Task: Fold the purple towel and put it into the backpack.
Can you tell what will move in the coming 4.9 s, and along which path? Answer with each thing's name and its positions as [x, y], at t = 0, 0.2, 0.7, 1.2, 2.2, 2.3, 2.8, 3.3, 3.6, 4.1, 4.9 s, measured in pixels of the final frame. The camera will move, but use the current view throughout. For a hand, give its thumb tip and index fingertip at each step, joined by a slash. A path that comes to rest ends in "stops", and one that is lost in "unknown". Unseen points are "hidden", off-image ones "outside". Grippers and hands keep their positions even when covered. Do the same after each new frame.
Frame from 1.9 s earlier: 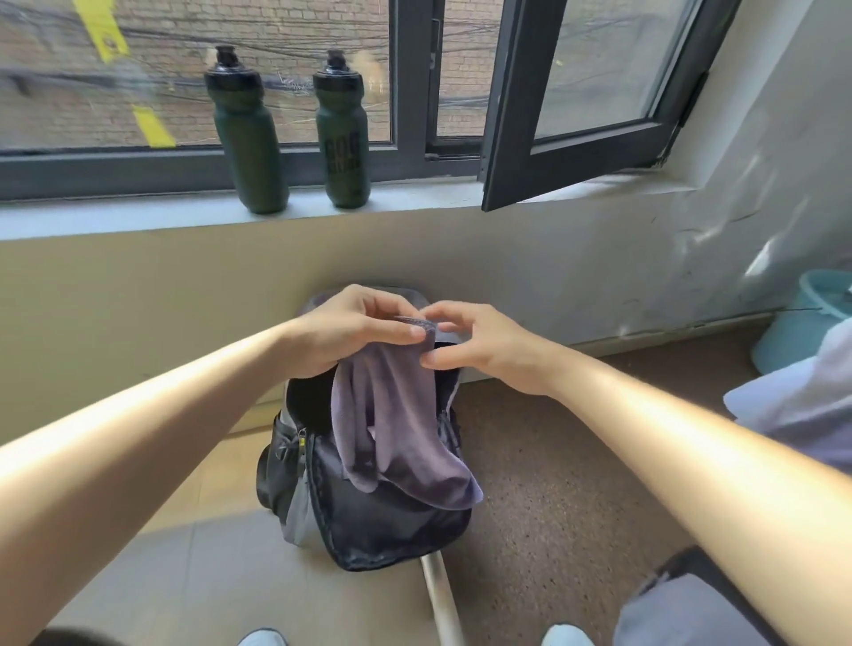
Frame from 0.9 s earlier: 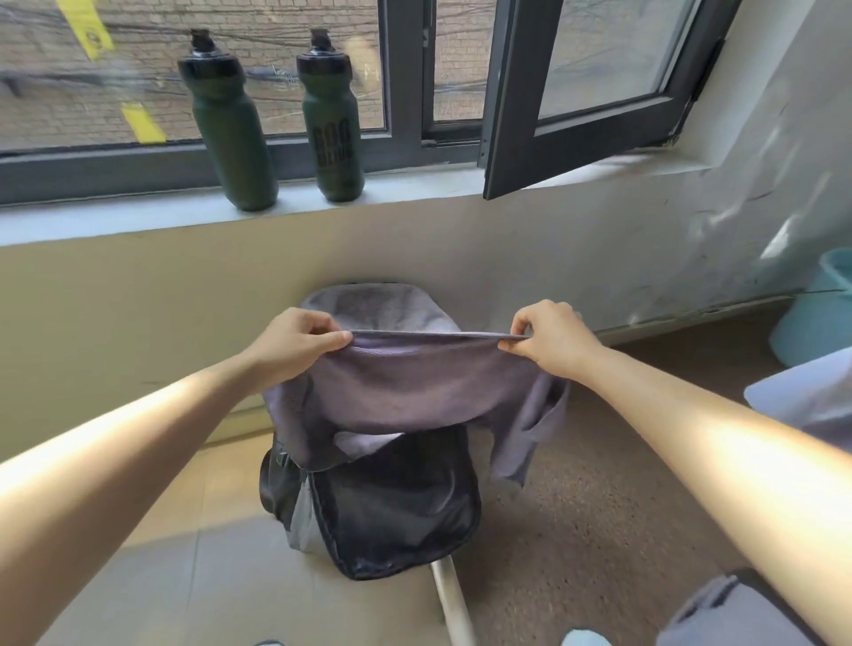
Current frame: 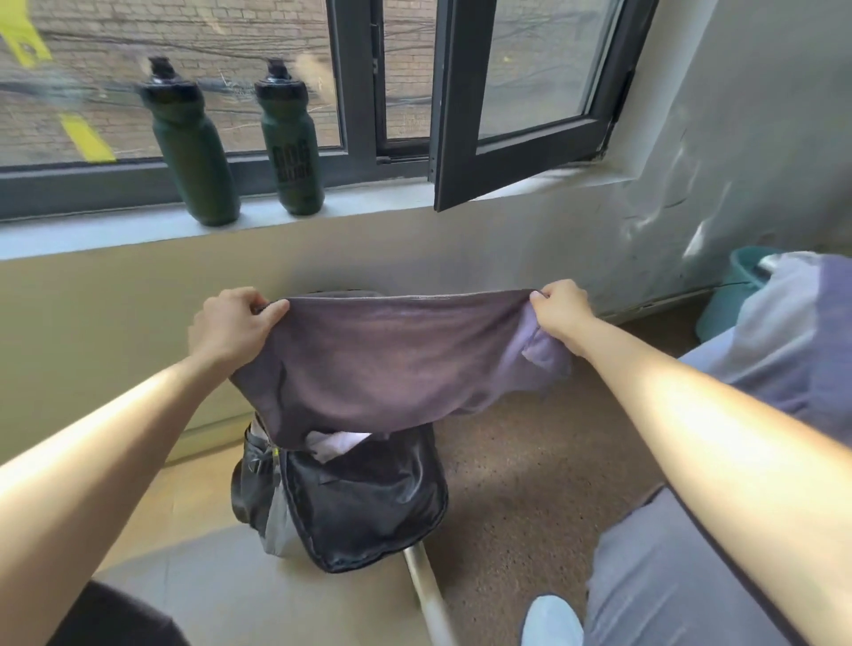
purple towel: [393, 360] [391, 369] [387, 407] [385, 371] [386, 406] [385, 401] [401, 372] [426, 352] [439, 353] [429, 324] [400, 328]
left hand: [284, 299]/[268, 321] [310, 284]/[301, 312] [337, 254]/[336, 282] [349, 316]/[357, 306] [367, 327]/[370, 311] [365, 320]/[370, 304] [359, 326]/[365, 323] [405, 351]/[395, 353] [381, 379]/[353, 389] [349, 320]/[340, 323] [314, 280]/[304, 295]
right hand: [537, 294]/[537, 316] [500, 296]/[495, 300] [470, 312]/[423, 287] [392, 322]/[387, 320] [371, 347]/[380, 333] [368, 343]/[367, 311] [401, 286]/[402, 296] [429, 265]/[423, 269] [477, 239]/[470, 240] [529, 238]/[524, 247] [508, 267]/[505, 274]

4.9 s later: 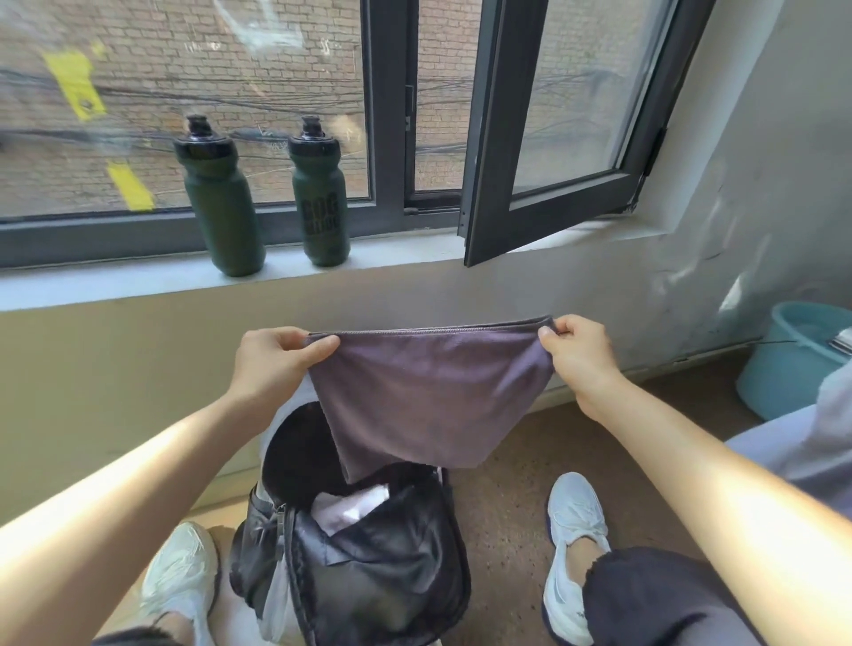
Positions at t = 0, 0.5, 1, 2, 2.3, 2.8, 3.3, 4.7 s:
purple towel: [426, 393] [418, 412] [413, 462] [433, 440] [440, 458] [446, 411] [483, 416] [511, 394]
left hand: [337, 340]/[325, 355] [340, 331]/[327, 349] [423, 359]/[412, 370] [425, 397]/[443, 385] [429, 399]/[449, 390] [373, 449]/[386, 455] [460, 460]/[464, 438] [439, 475]/[402, 455]
right hand: [544, 329]/[540, 336] [523, 331]/[527, 346] [436, 368]/[427, 370] [457, 356]/[451, 355] [463, 352]/[457, 353] [512, 332]/[502, 330] [526, 320]/[521, 319] [578, 305]/[575, 301]

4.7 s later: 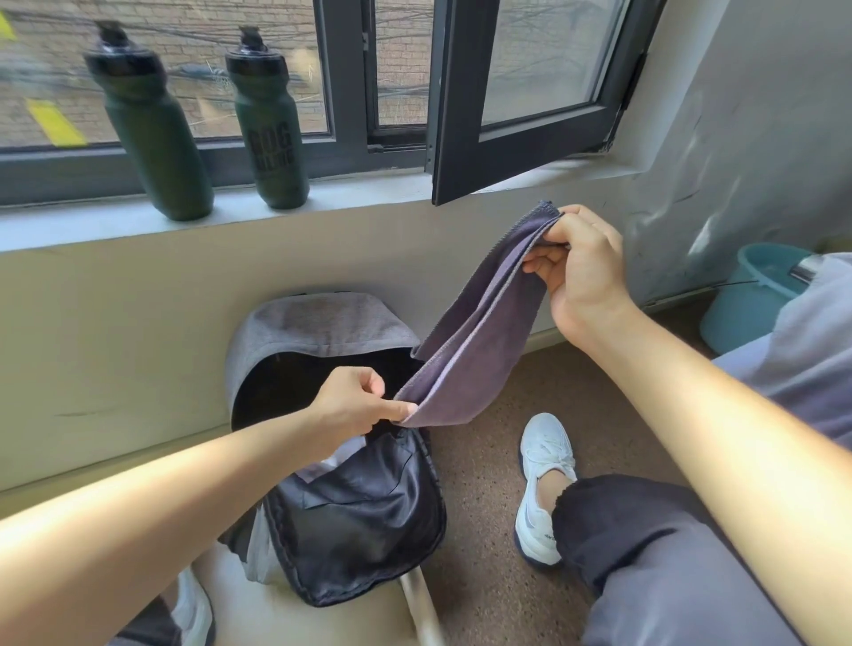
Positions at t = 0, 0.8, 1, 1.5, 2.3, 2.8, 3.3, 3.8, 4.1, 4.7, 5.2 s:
purple towel: [479, 333] [476, 328] [481, 321] [489, 322] [476, 334] [413, 345] [403, 361] [406, 360] [393, 321] [386, 402] [406, 351]
left hand: [410, 418]/[372, 400] [473, 400]/[442, 338] [473, 378]/[440, 349] [499, 387]/[461, 346] [379, 382]/[390, 365] [308, 308]/[307, 317] [359, 310]/[366, 320] [351, 279]/[378, 308] [361, 293]/[384, 295] [404, 371]/[376, 369] [375, 333]/[391, 316]
right hand: [548, 237]/[544, 233] [537, 228]/[528, 226] [538, 229]/[530, 222] [536, 231]/[529, 229] [552, 232]/[557, 236] [511, 274]/[516, 287] [413, 284]/[427, 304] [402, 314]/[404, 302] [427, 270]/[412, 265] [379, 359]/[371, 330] [439, 266]/[423, 282]

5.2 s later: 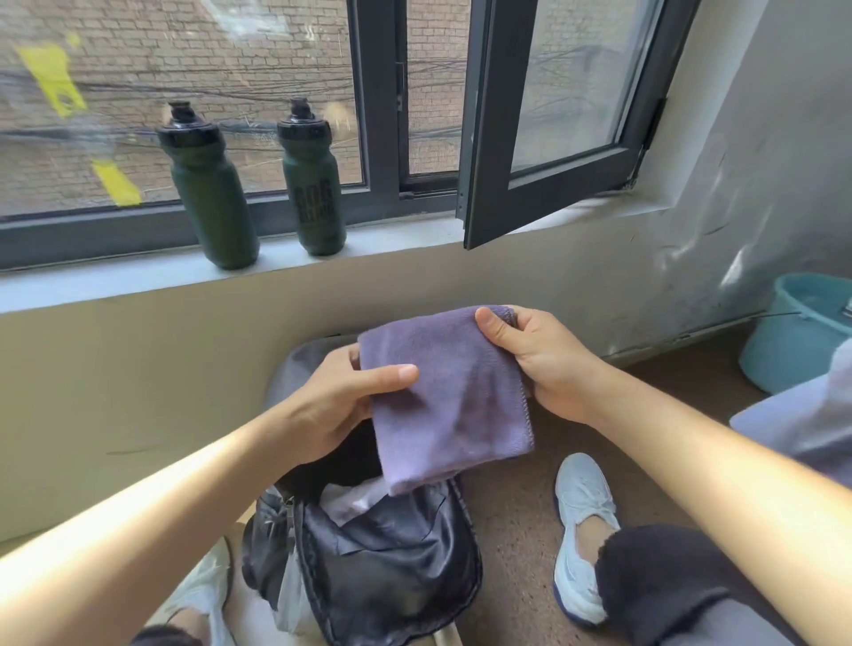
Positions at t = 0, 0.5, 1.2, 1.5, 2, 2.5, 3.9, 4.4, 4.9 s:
purple towel: [446, 397] [428, 364] [431, 361] [419, 407] [380, 440] [376, 461] hidden hidden hidden
left hand: [418, 382]/[430, 362] [411, 356]/[416, 345] [379, 361]/[368, 355] [404, 391]/[396, 382] [360, 455]/[355, 424] [346, 485]/[351, 467] [430, 495]/[432, 485] [721, 451]/[732, 462] outside
right hand: [476, 313]/[459, 327] [454, 366]/[439, 351] [481, 353]/[474, 346] [503, 388]/[461, 404] [469, 432]/[439, 414] [419, 440]/[404, 395] [526, 469]/[492, 433] [828, 440]/[843, 420] outside

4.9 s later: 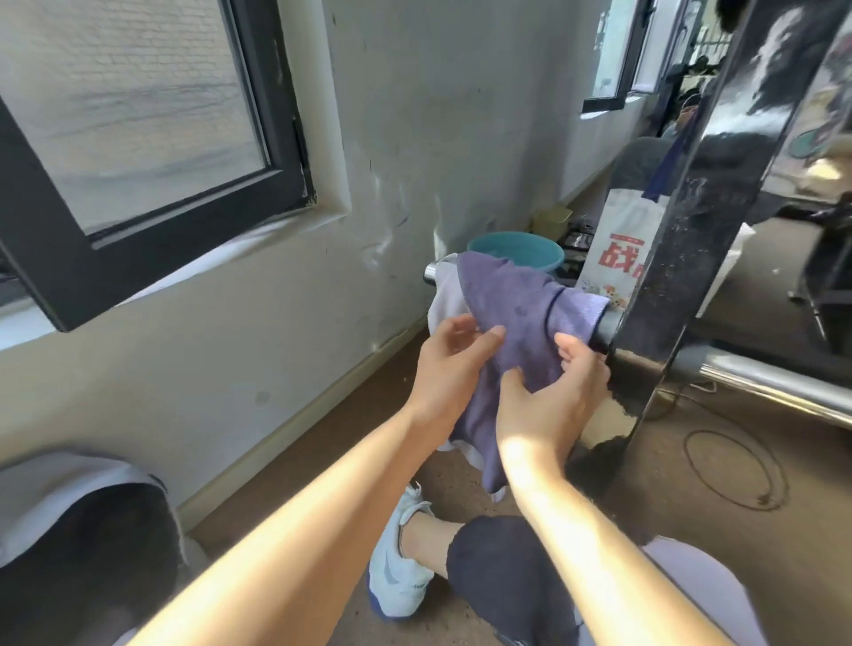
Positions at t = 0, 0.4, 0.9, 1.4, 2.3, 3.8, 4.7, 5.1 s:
purple towel with lettering: [519, 326] [483, 337] [425, 378] [219, 496] [222, 538] outside outside outside
left hand: [502, 330]/[489, 328] [406, 287]/[421, 299] [347, 271]/[363, 272] [232, 337]/[230, 344] [280, 439]/[288, 426] outside outside outside
right hand: [513, 370]/[554, 338] [514, 356]/[539, 335] [482, 337]/[511, 296] [466, 340]/[511, 281] [298, 431]/[268, 376] [107, 421]/[136, 426] [8, 462]/[25, 495] outside

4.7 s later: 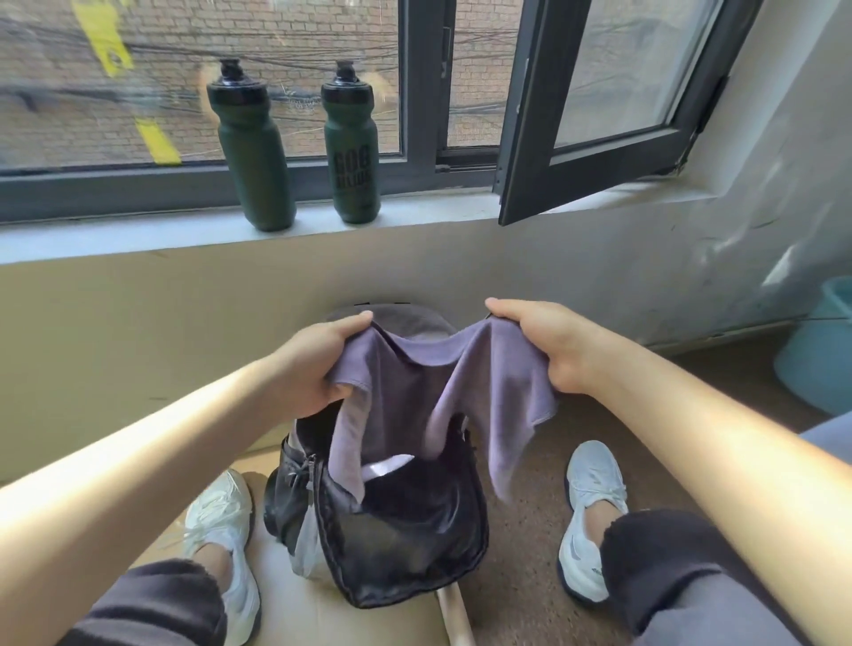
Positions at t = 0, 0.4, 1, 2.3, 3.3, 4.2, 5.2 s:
purple towel with lettering: [433, 386] [439, 436] [429, 430] [432, 425] [487, 361] [470, 371] [467, 408]
left hand: [382, 319]/[390, 343] [446, 335]/[454, 342] [445, 326]/[445, 329] [434, 331]/[432, 309] [427, 404]/[421, 406] [373, 314]/[370, 306] [460, 304]/[453, 324]
right hand: [481, 306]/[482, 333] [445, 308]/[445, 328] [463, 303]/[465, 304] [441, 343]/[438, 346] [525, 251]/[515, 253] [579, 277]/[581, 292] [459, 301]/[477, 320]

